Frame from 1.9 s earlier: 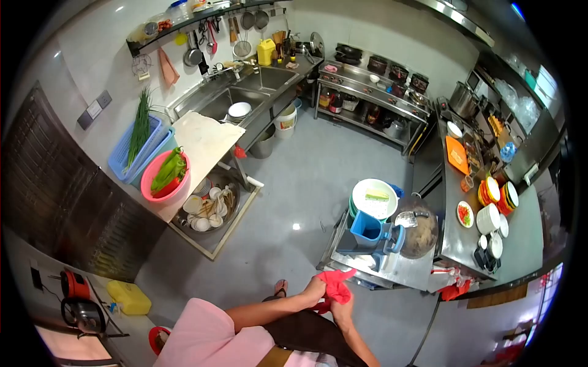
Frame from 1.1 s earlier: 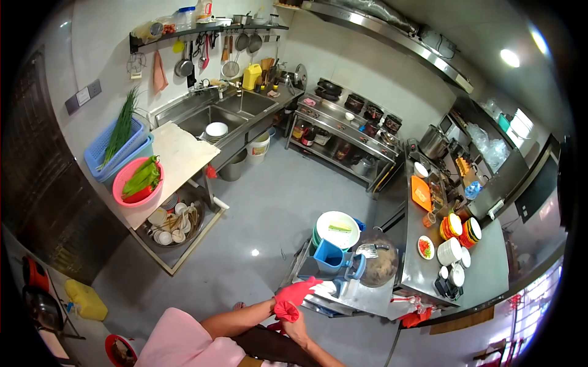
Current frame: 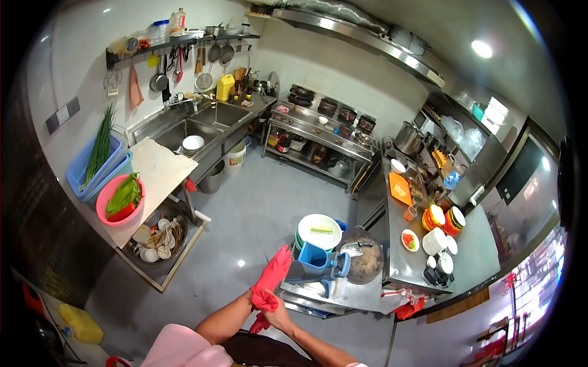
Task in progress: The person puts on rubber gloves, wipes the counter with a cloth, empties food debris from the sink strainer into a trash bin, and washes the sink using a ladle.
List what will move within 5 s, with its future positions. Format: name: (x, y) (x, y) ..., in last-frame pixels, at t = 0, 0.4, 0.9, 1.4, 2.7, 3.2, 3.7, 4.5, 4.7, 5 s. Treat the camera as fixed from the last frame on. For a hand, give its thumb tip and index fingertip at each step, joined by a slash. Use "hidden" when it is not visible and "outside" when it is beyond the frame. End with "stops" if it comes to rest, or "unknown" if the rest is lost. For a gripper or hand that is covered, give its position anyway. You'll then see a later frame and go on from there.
red rubber glove: (274, 273) (272, 275) (268, 264) (267, 258) (268, 264) (263, 261) (268, 266) (278, 270) stops
red rubber glove: (264, 306) (262, 301) (266, 303) (262, 306) (251, 320) (289, 308) (312, 303) (275, 310) (271, 308) (251, 312)
left hand: (281, 257)/(285, 248) (282, 255)/(285, 255) (269, 242)/(279, 241) (266, 235)/(273, 230) (269, 234)/(278, 232) (258, 230)/(280, 222) (259, 237)/(288, 230) (266, 239)/(298, 234) (266, 240)/(298, 236) (279, 242)/(305, 235)
right hand: (257, 302)/(256, 294) (254, 296)/(255, 290) (262, 301)/(266, 295) (258, 303)/(263, 300) (248, 318)/(251, 312) (279, 305)/(283, 298) (315, 294)/(309, 286) (249, 301)/(261, 306) (248, 302)/(257, 306) (245, 312)/(253, 311)

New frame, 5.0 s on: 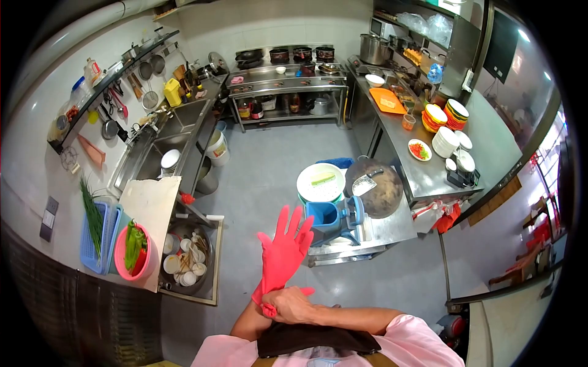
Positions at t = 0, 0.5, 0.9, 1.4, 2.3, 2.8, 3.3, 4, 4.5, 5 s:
red rubber glove: (281, 256) (286, 259) (282, 265) (291, 273) (294, 284) (332, 288) (406, 281) (477, 241) (512, 229) (521, 216)
red rubber glove: (272, 308) (277, 309) (327, 257) (336, 255) (342, 272) (386, 257) (447, 267) (514, 250) (525, 244) (528, 233)
left hand: (258, 233)/(288, 208) (277, 229)/(295, 223) (276, 233)/(296, 227) (307, 253)/(314, 230) (316, 271)/(310, 233) (373, 283)/(373, 261) (423, 274)/(431, 268) (488, 250)/(488, 247) (519, 238)/(517, 240) (526, 224)/(523, 228)
right hand: (267, 310)/(273, 306) (265, 312)/(272, 311) (310, 249)/(311, 235) (324, 241)/(326, 232) (332, 247)/(330, 246) (404, 239)/(392, 222) (461, 266)/(454, 261) (522, 251)/(521, 242) (534, 245)/(534, 240) (535, 238)/(532, 236)

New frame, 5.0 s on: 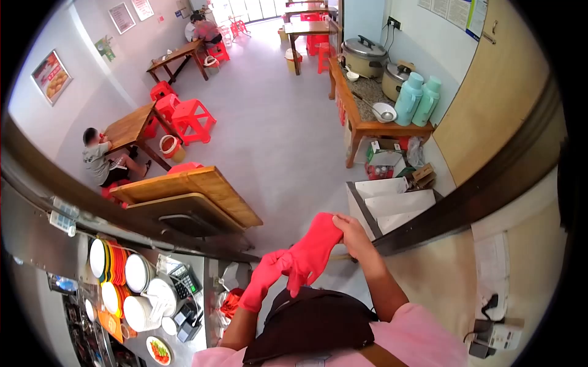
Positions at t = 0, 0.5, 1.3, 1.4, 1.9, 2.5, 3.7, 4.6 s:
red rubber glove: (264, 278) (258, 182) (253, 114) (254, 110) (265, 83) (270, 72) (273, 69) (274, 74)
red rubber glove: (312, 250) (307, 157) (287, 92) (285, 91) (293, 68) (283, 66) stops
left hand: (288, 256)/(294, 259) (283, 168)/(287, 171) (269, 102)/(268, 109) (268, 98)/(267, 105) (277, 73)/(279, 80) (283, 63)/(285, 70) (279, 63)/(281, 68) (279, 66)/(280, 72)
right hand: (336, 217)/(326, 215) (322, 145)/(320, 142) (297, 82)/(297, 84) (295, 82)/(295, 84) (286, 72)/(288, 73) (283, 63)/(283, 67) (282, 63)/(282, 64) (284, 67)/(281, 70)

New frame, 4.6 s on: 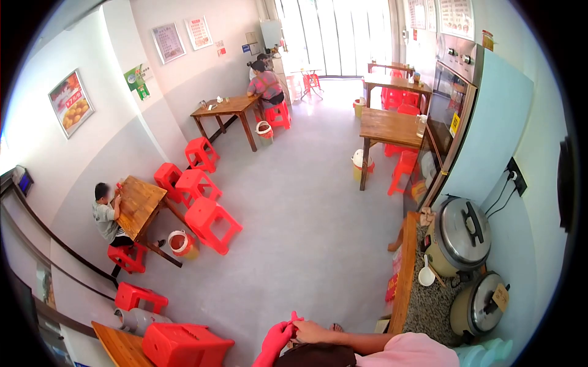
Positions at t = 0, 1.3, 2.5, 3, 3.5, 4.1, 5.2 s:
red rubber glove: (275, 341) (279, 348) (293, 342) (296, 336) (302, 346) outside outside
red rubber glove: (295, 323) (287, 321) (295, 307) (304, 304) (307, 311) (259, 330) outside
left hand: (292, 325)/(293, 326) (295, 326)/(300, 329) (309, 321)/(311, 322) (308, 317)/(303, 313) (312, 326)/(313, 328) (274, 347)/(275, 347) outside
right hand: (298, 332)/(294, 328) (289, 320)/(279, 318) (288, 298)/(284, 293) (300, 296)/(298, 295) (299, 304)/(298, 298) (251, 319)/(246, 320) outside

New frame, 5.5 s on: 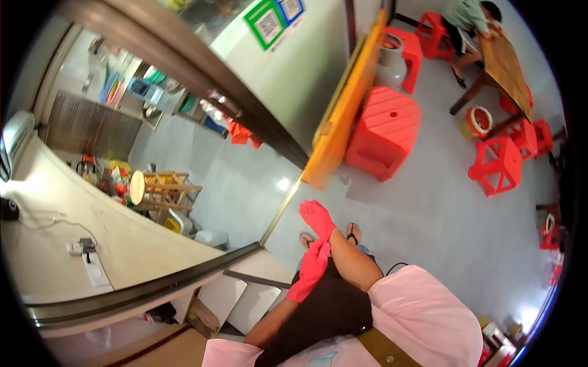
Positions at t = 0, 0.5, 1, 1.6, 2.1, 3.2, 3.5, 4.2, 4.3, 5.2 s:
red rubber glove: (311, 268) (243, 241) (191, 209) (153, 178) (129, 167) (119, 144) (107, 137) (108, 128) (106, 125) (106, 101)
red rubber glove: (317, 218) (242, 188) (189, 174) (156, 162) (129, 148) (113, 126) (109, 122) (109, 116) (109, 113) (108, 87)
left hand: (326, 245)/(327, 241) (250, 217)/(256, 218) (191, 185)/(191, 185) (159, 160)/(158, 156) (131, 151)/(131, 148) (122, 132)/(125, 133) (108, 126)/(112, 125) (112, 118)/(113, 119) (111, 116)/(112, 116) (109, 93)/(111, 94)
right hand: (306, 206)/(304, 200) (238, 175)/(238, 169) (182, 167)/(191, 164) (153, 165)/(159, 165) (128, 141)/(131, 146) (106, 119)/(103, 126) (103, 127)/(106, 124) (102, 118)/(105, 119) (103, 115)/(106, 117) (104, 81)/(105, 81)

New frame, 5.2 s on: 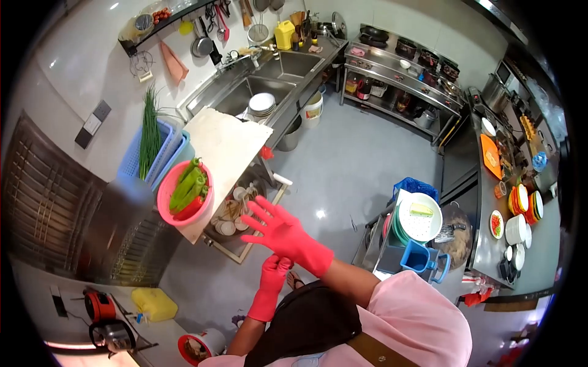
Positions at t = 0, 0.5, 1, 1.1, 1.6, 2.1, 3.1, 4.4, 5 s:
red rubber glove: (270, 284) (278, 239) (300, 132) (304, 125) (328, 101) (338, 75) (349, 50) (324, 47) (326, 52)
red rubber glove: (288, 236) (305, 193) (336, 120) (342, 118) (352, 79) (359, 61) (354, 48) (324, 42) (329, 40)
left hand: (287, 258)/(291, 258) (303, 215)/(308, 217) (314, 110)/(320, 114) (326, 109)/(334, 116) (341, 81)/(336, 87) (356, 68)/(357, 76) (360, 49)/(359, 53) (330, 41)/(331, 42) (332, 48)/(331, 51)
right hand: (277, 207)/(258, 199) (296, 160)/(280, 164) (316, 109)/(311, 97) (319, 111)/(312, 98) (340, 68)/(334, 72) (351, 52)/(358, 50) (349, 43)/(344, 44) (316, 37)/(313, 40) (321, 34)/(319, 36)

